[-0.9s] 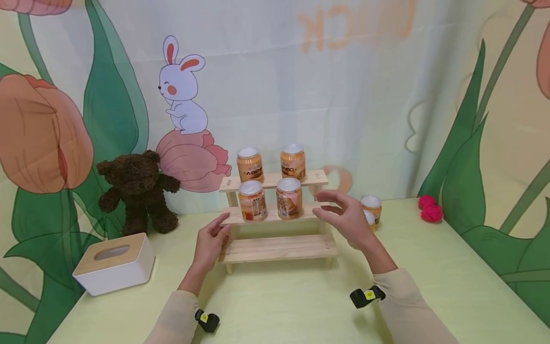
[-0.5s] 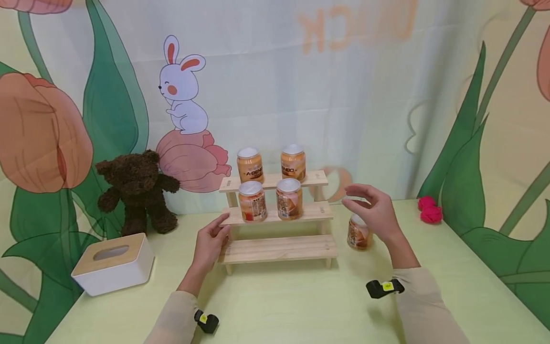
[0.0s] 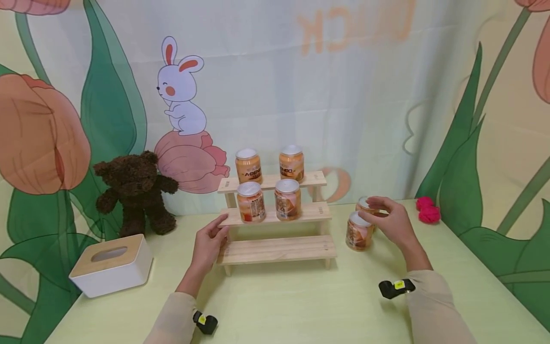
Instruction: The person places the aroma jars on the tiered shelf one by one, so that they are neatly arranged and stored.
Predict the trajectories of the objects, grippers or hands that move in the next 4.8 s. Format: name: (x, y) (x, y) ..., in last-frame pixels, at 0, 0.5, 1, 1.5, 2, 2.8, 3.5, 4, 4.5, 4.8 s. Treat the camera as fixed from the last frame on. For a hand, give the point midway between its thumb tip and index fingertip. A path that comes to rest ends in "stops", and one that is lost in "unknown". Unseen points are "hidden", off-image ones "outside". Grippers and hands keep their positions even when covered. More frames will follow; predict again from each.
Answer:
orange aroma jar with white lid: (358, 232) (358, 231) (359, 232) (361, 227) (347, 223) (302, 239) (271, 243) (260, 238) stops
right hand: (357, 202) (353, 213) (352, 215) (354, 210) (341, 208) (296, 223) (265, 228) (257, 225) stops

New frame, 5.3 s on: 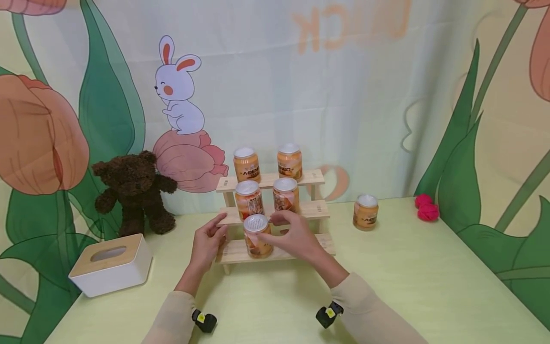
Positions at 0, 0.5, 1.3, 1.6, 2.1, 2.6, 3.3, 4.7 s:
orange aroma jar with white lid: (365, 212) (365, 212) (365, 212) (365, 212) (365, 212) (364, 210) (365, 213) (325, 230)
right hand: (265, 222) (286, 217) (341, 195) (353, 195) (358, 196) (357, 198) (355, 200) (317, 218)

